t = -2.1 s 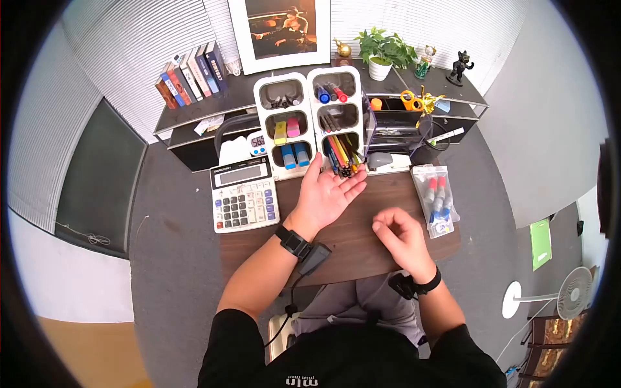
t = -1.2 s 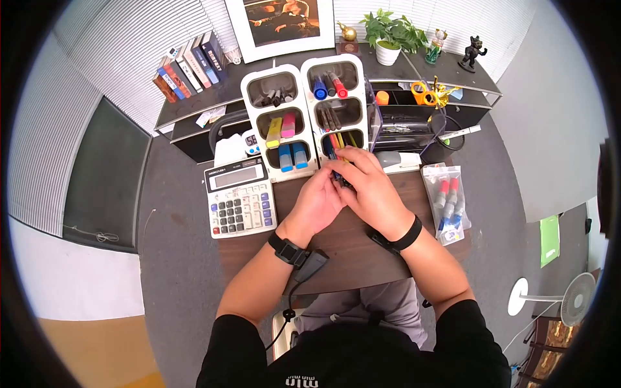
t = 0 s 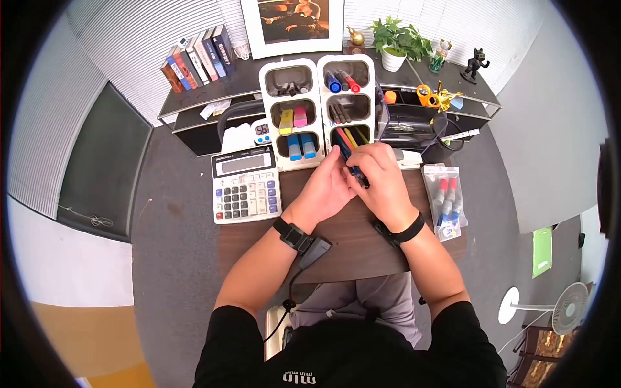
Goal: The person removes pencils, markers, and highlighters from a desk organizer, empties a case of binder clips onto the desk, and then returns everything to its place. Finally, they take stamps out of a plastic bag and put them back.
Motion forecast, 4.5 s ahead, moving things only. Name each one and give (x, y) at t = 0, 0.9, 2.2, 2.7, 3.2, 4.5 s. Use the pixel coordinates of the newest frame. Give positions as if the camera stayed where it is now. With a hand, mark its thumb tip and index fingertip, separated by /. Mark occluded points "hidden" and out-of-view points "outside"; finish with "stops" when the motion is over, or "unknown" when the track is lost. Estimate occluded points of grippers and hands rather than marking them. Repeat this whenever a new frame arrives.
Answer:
bunch of colored pencils: (352, 153) (364, 169) (366, 205) (358, 184) (348, 176) (354, 221)
olive green pencil: hidden hidden hidden hidden (361, 173) (366, 227)
bright yellow pencil: hidden hidden hidden (365, 188) (354, 179) (361, 219)
pink pencil: hidden hidden hidden (360, 187) (348, 176) (354, 216)
left hand: (335, 146)/(358, 143) (350, 170)/(372, 173) (383, 208)/(381, 203) (379, 200)/(375, 190) (372, 190)/(361, 163) (355, 184)/(372, 189)
right hand: (353, 173)/(355, 163) (368, 206)/(359, 178) (401, 240)/(405, 232) (390, 239)/(392, 234) stops

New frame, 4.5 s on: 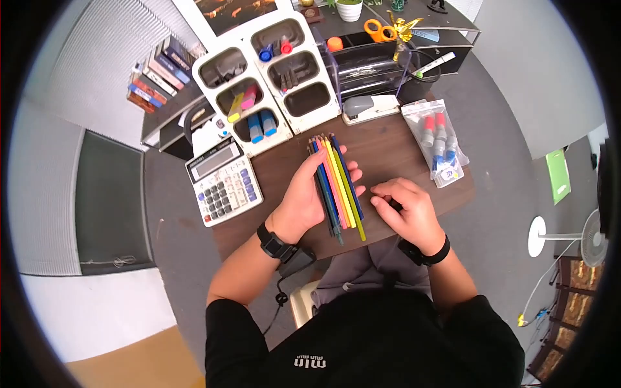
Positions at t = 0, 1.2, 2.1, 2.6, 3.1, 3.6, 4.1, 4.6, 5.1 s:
bunch of colored pencils: (337, 187) (327, 183) (325, 176) stops
dark brown pencil: hidden hidden (345, 174) (346, 132) (298, 121) (298, 121) (298, 121) hidden hidden
navy blue pencil: (348, 178) (340, 183) (337, 170) (341, 175) (340, 173) (341, 174) (310, 111) (303, 107) (303, 119)
olive green pencil: (349, 192) (332, 182) (331, 176) stops
bright yellow pencil: (341, 184) (328, 182) (326, 175) stops
pink pencil: (333, 183) (322, 180) (319, 173) stops
left hand: (323, 148)/(345, 149) (334, 164)/(339, 160) (330, 161)/(340, 156) (326, 158)/(340, 154) (322, 156)/(335, 150) (330, 159)/(339, 149) (325, 157)/(337, 149) (325, 154)/(338, 150) (325, 156)/(340, 155)
right hand: (376, 201)/(378, 194) (335, 239)/(331, 196) (352, 212)/(349, 203) (368, 169)/(361, 156) (332, 166)/(326, 147) (359, 201)/(351, 184) (329, 131)/(323, 127) (313, 120)/(310, 117) (304, 120)/(301, 119)

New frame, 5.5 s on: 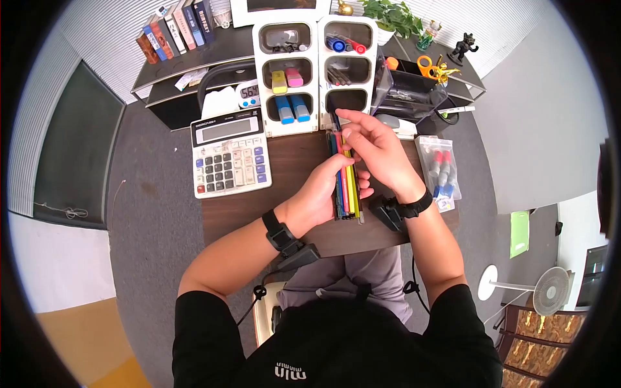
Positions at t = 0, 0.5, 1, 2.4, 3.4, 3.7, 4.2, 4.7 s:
dark purple pencil: hidden (362, 177) (361, 177) (343, 114) stops
olive green pencil: (352, 178) (355, 179) (353, 178) (356, 175) (345, 109) (347, 107) (347, 112) (348, 113)
right hand: (347, 133)/(339, 116) (372, 210)/(373, 194) (373, 215)/(372, 194) (373, 205)/(372, 191) (363, 125)/(360, 122) (364, 121)/(363, 115) (364, 132)/(364, 128) (375, 206)/(375, 189)

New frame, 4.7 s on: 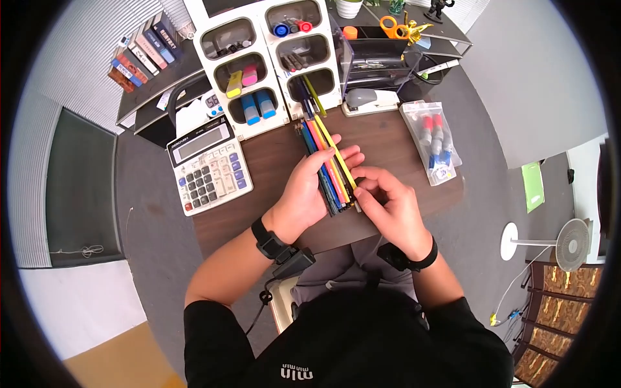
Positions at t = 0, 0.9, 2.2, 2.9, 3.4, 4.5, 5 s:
bright yellow pencil: (336, 154) (323, 95) stops
ochre orange pencil: (334, 172) (336, 147) (359, 146) (337, 106) (318, 92) (323, 94) (323, 94)
gray pencil: hidden hidden hidden hidden hidden (365, 130) (323, 96)
right hand: (361, 192)/(357, 174) (345, 113)/(341, 107) (384, 180)/(383, 165) (359, 139)/(357, 126) (334, 113)/(332, 104) (395, 178)/(396, 162) (333, 112)/(334, 103)

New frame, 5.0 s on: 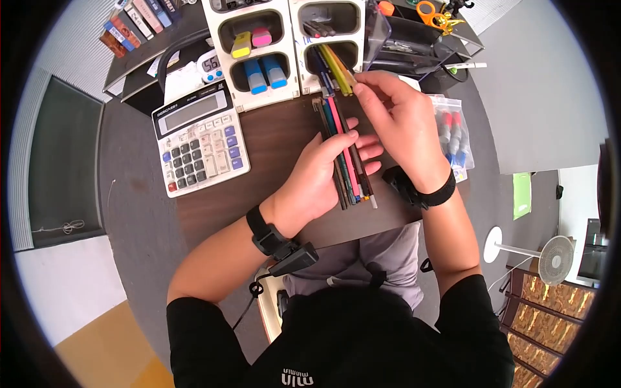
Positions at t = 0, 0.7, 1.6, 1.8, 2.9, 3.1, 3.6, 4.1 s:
dark pencil with silver end: (359, 159) (367, 155) (313, 64) (318, 69) hidden hidden hidden hidden
black pencil: hidden hidden (361, 159) (358, 155) (365, 76) (352, 73) (357, 78) (357, 78)
golden yellow pencil: hidden hidden (359, 167) (355, 160) (362, 165) (361, 163) (360, 159) (408, 171)
left hand: (350, 130)/(362, 120) (357, 136)/(363, 123) (352, 133)/(366, 133) (352, 134)/(362, 125) (357, 140)/(367, 129) (357, 139)/(367, 127) (352, 134)/(360, 124) (354, 136)/(368, 126)
right hand: (361, 91)/(361, 81) (381, 204)/(382, 182) (320, 90)/(324, 76) (360, 144)/(360, 120) (393, 113)/(391, 97) (365, 107)/(364, 87) (369, 209)/(369, 183) (415, 230)/(422, 212)

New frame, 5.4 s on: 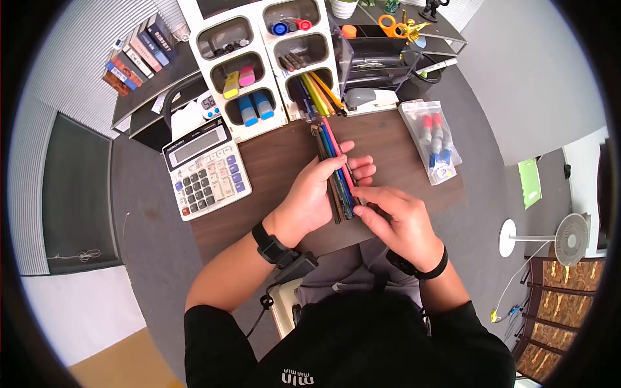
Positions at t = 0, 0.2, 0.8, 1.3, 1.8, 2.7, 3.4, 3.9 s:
dark brown pencil with silver end: (347, 178) (351, 171) (367, 170) (295, 106) (298, 102) hidden hidden hidden
reddish brown pencil: hidden (351, 183) (348, 184) (346, 183) (343, 182) (372, 131) (323, 97) (323, 97)
pink pencil: (339, 157) (340, 158) (338, 155) (337, 155) (336, 155) (345, 162) (340, 155) (371, 159)
left hand: (342, 156)/(352, 144) (341, 155)/(352, 144) (336, 151)/(349, 144) (329, 145)/(354, 150) (340, 158)/(350, 151) (341, 156)/(348, 156) (338, 153)/(352, 159) (341, 155)/(362, 157)
right hand: (360, 211)/(358, 191) (376, 208)/(376, 191) (403, 216)/(404, 204) (303, 121)/(302, 114) (355, 214)/(353, 193) (422, 161)/(434, 157) (352, 191)/(351, 172) (398, 214)/(398, 200)

